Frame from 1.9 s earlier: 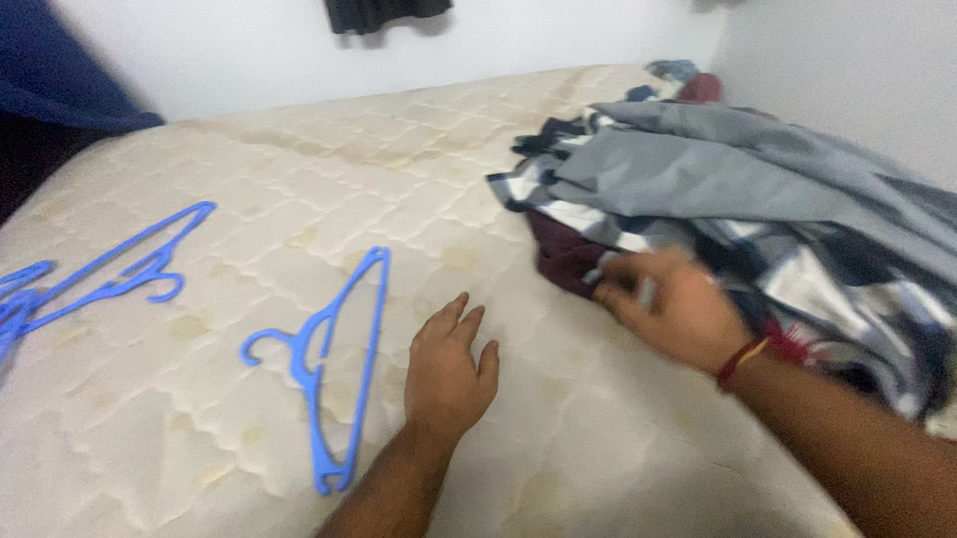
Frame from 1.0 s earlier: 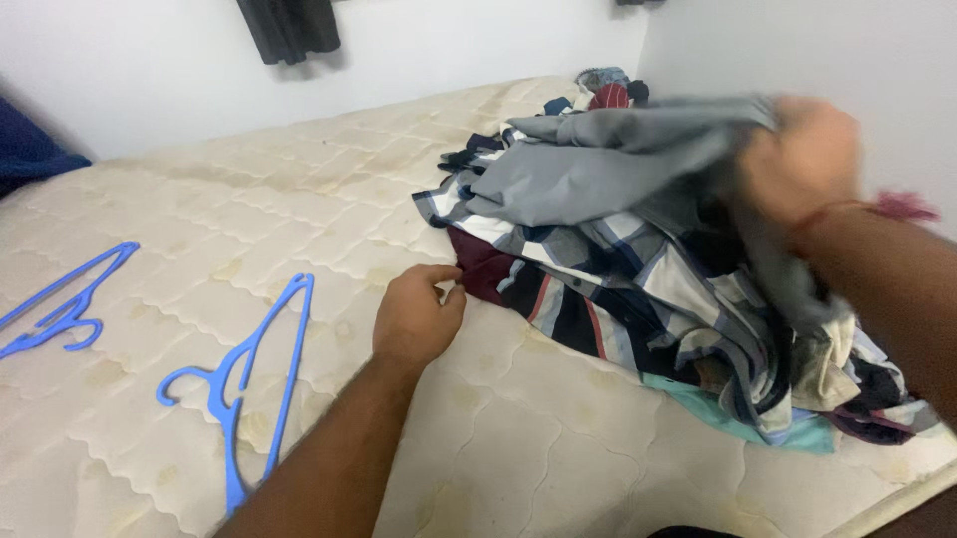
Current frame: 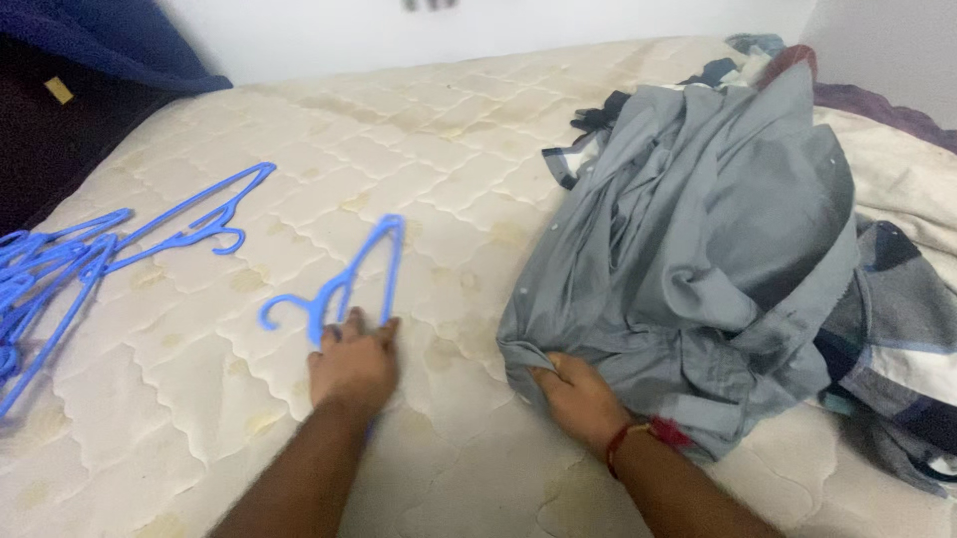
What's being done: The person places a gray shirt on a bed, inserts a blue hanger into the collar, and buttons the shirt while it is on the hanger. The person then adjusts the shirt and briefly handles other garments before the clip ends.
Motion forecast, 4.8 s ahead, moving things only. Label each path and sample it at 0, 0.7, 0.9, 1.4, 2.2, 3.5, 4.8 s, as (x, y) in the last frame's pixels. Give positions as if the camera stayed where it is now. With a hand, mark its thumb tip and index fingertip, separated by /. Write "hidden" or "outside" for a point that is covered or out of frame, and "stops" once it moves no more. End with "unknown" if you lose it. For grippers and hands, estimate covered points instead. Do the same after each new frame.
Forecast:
gray button-up shirt: (688, 262) (637, 255) (579, 257) (475, 292) (476, 296) (519, 279) (512, 300)
blue plastic hanger: (351, 296) (282, 317) stops
navy and white plaid shirt: (890, 336) (890, 336) (890, 336) (697, 248) (793, 263) stops
left hand: (393, 341)/(396, 319) (460, 322)/(456, 331) (398, 320)/(408, 322) (376, 338)/(363, 315) (424, 346)/(416, 319) (506, 419)/(515, 345) (317, 307)/(304, 319)
right hand: (532, 368)/(526, 378) (452, 351)/(443, 361) (514, 327)/(546, 286) (705, 334)/(669, 280) (557, 350)/(567, 288) (543, 381)/(542, 379) (724, 235)/(720, 230)

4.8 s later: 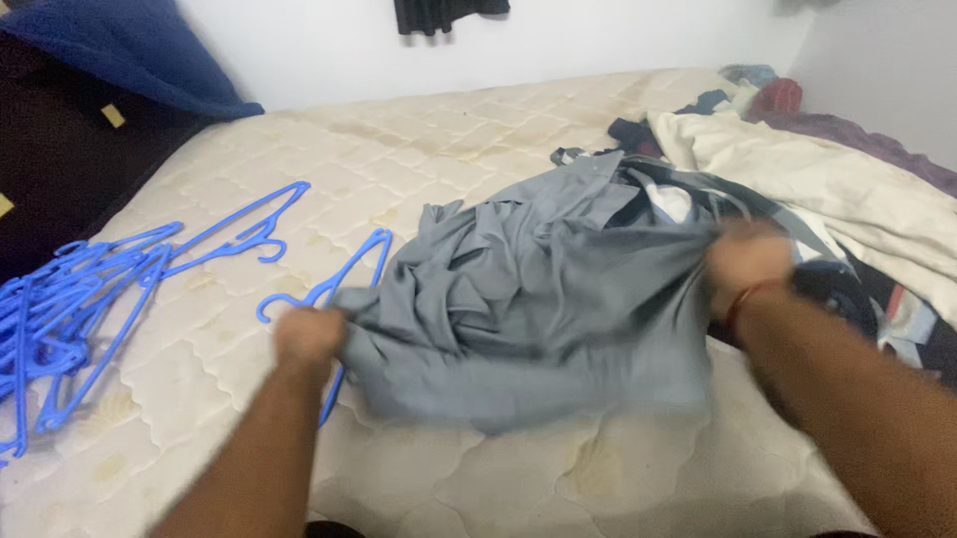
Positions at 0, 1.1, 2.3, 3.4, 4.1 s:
gray button-up shirt: (523, 306) (519, 300) (521, 306) (525, 294) (524, 276)
blue plastic hanger: (341, 287) (341, 287) (308, 310) (323, 345) (323, 345)
left hand: (344, 314)/(331, 326) (361, 353)/(352, 327) (334, 347)/(319, 347) (399, 328)/(397, 324) (492, 325)/(451, 245)
right hand: (720, 247)/(717, 243) (570, 411)/(551, 399) (555, 434)/(510, 380) (660, 280)/(657, 304) (625, 214)/(617, 214)

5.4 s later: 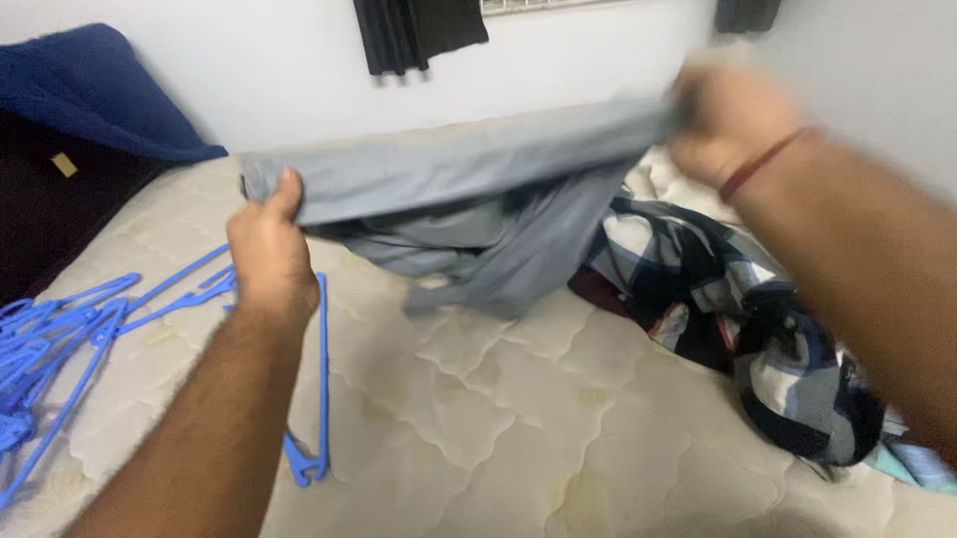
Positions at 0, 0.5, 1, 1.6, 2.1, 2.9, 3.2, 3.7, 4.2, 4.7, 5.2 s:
gray button-up shirt: (478, 202) (481, 330) (473, 396) (477, 402) (461, 305) (397, 268) (407, 317) (417, 339) stops
blue plastic hanger: (317, 389) (317, 389) (317, 389) (317, 389) (317, 389) (317, 389) (317, 389) (317, 389) (89, 434) (331, 316) (425, 368)
left hand: (285, 166)/(293, 161) (244, 343)/(258, 355) (396, 473)/(349, 468) (386, 477)/(368, 499) (307, 257)/(338, 265) (260, 311)/(275, 351) (292, 396)/(274, 410) (352, 477)/(290, 450) (182, 495)/(171, 498) (323, 403)/(320, 380) (386, 451)/(389, 419)
right hand: (638, 119)/(627, 103) (641, 323)/(622, 310) (609, 519)/(620, 451) (578, 500)/(595, 463) (578, 275)/(564, 287) (549, 256)/(539, 283) (561, 352)/(573, 353) (530, 459)/(525, 409) (519, 469)/(512, 427) (523, 468)/(513, 431) (524, 472)/(519, 440)

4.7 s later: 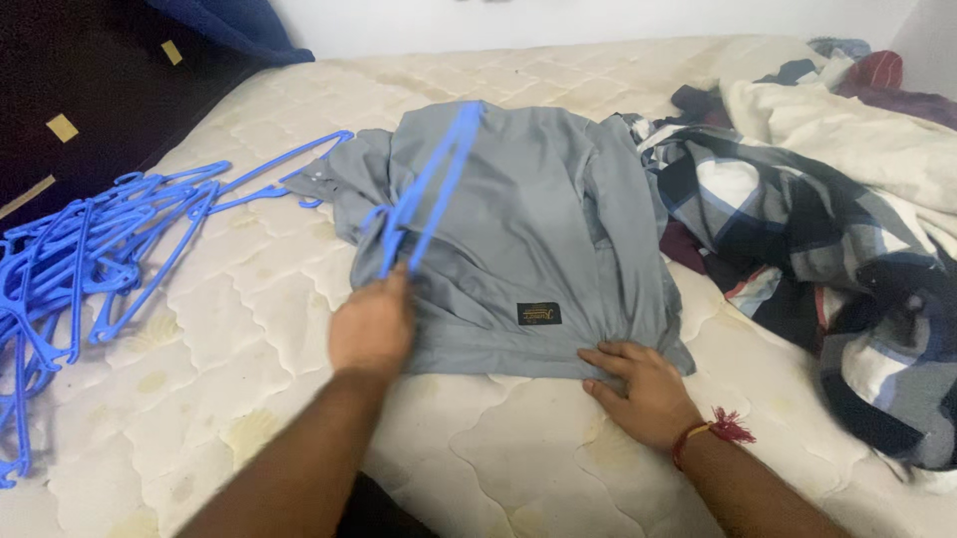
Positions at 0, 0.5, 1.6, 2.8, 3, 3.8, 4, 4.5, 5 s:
gray button-up shirt: (508, 239) (508, 239) (508, 239) (486, 231) (493, 237) (512, 244) (513, 241) (512, 246) (498, 258)
blue plastic hanger: (423, 202) (506, 268) (509, 292) (501, 293) (501, 293) (521, 308) (520, 313) (500, 329) (577, 159)
left hand: (404, 292)/(402, 270) (458, 346)/(463, 318) (424, 312)/(396, 262) (377, 307)/(370, 307) (381, 312)/(350, 306) (474, 364)/(489, 319) (470, 354)/(483, 331) (376, 323)/(382, 346) (376, 368)/(382, 343)
right hand: (588, 385)/(582, 351) (588, 390)/(586, 361) (613, 319)/(623, 299) (549, 317)/(584, 289) (629, 334)/(694, 298) (662, 370)/(707, 320) (642, 357)/(647, 293) (542, 372)/(507, 325) (586, 219)/(579, 220)

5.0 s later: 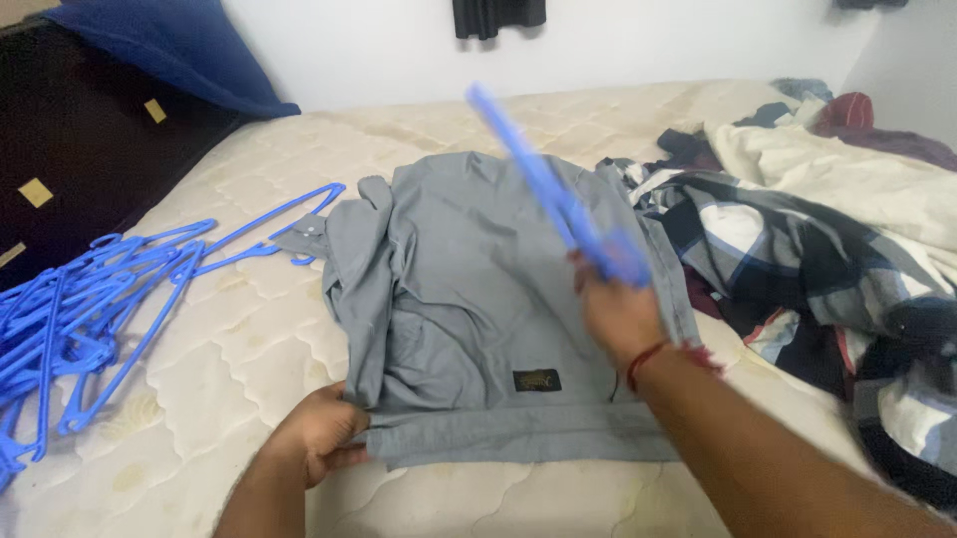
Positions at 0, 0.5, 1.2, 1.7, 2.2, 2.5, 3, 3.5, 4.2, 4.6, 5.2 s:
gray button-up shirt: (493, 306) (502, 298) (499, 296) (497, 293) (508, 296) (512, 297) (518, 296) (519, 302) (516, 315) stops
blue plastic hanger: (565, 202) (540, 350) (521, 363) (522, 374) (513, 380) (515, 371) (527, 375) (527, 375) (527, 375) (528, 384) (550, 393)
left hand: (370, 425)/(374, 396) (389, 427)/(389, 426) (364, 402)/(356, 404) (482, 413)/(486, 370) (434, 414)/(438, 395) (448, 401)/(459, 382) (472, 427)/(470, 396) (455, 465)/(459, 418) (423, 457)/(419, 451) (464, 410)/(475, 378) (501, 476)/(513, 441)
right hand: (579, 261)/(572, 262) (547, 343)/(525, 336) (563, 364)/(566, 325) (632, 340)/(666, 314) (716, 349)/(732, 325) (708, 380)/(719, 325) (578, 428)/(588, 412) (583, 435)/(599, 425) (651, 446)/(636, 450) (588, 413)/(566, 376) (611, 431)/(599, 398)

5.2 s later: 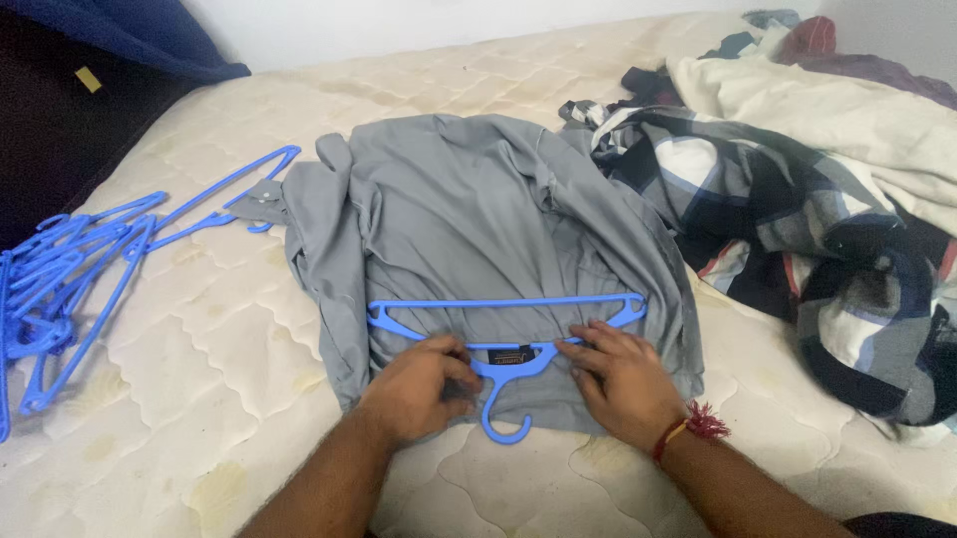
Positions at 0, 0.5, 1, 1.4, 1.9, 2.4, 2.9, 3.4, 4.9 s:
gray button-up shirt: (486, 269) (484, 265) (485, 262) (490, 256) (480, 253) (475, 257) (461, 255) (461, 254) (445, 247)
left hand: (469, 422)/(480, 389) (453, 400)/(454, 392) (457, 404)/(462, 376) (427, 408)/(453, 380) (354, 353)/(349, 340) (371, 388)/(322, 363) (423, 352)/(419, 320) (373, 380)/(358, 335) (465, 402)/(455, 377)
right hand: (575, 373)/(563, 342) (555, 434)/(536, 391) (579, 391)/(557, 373) (604, 390)/(589, 355) (664, 317)/(664, 304) (644, 352)/(689, 336) (559, 347)/(554, 319) (584, 380)/(594, 336) (526, 377)/(520, 361)

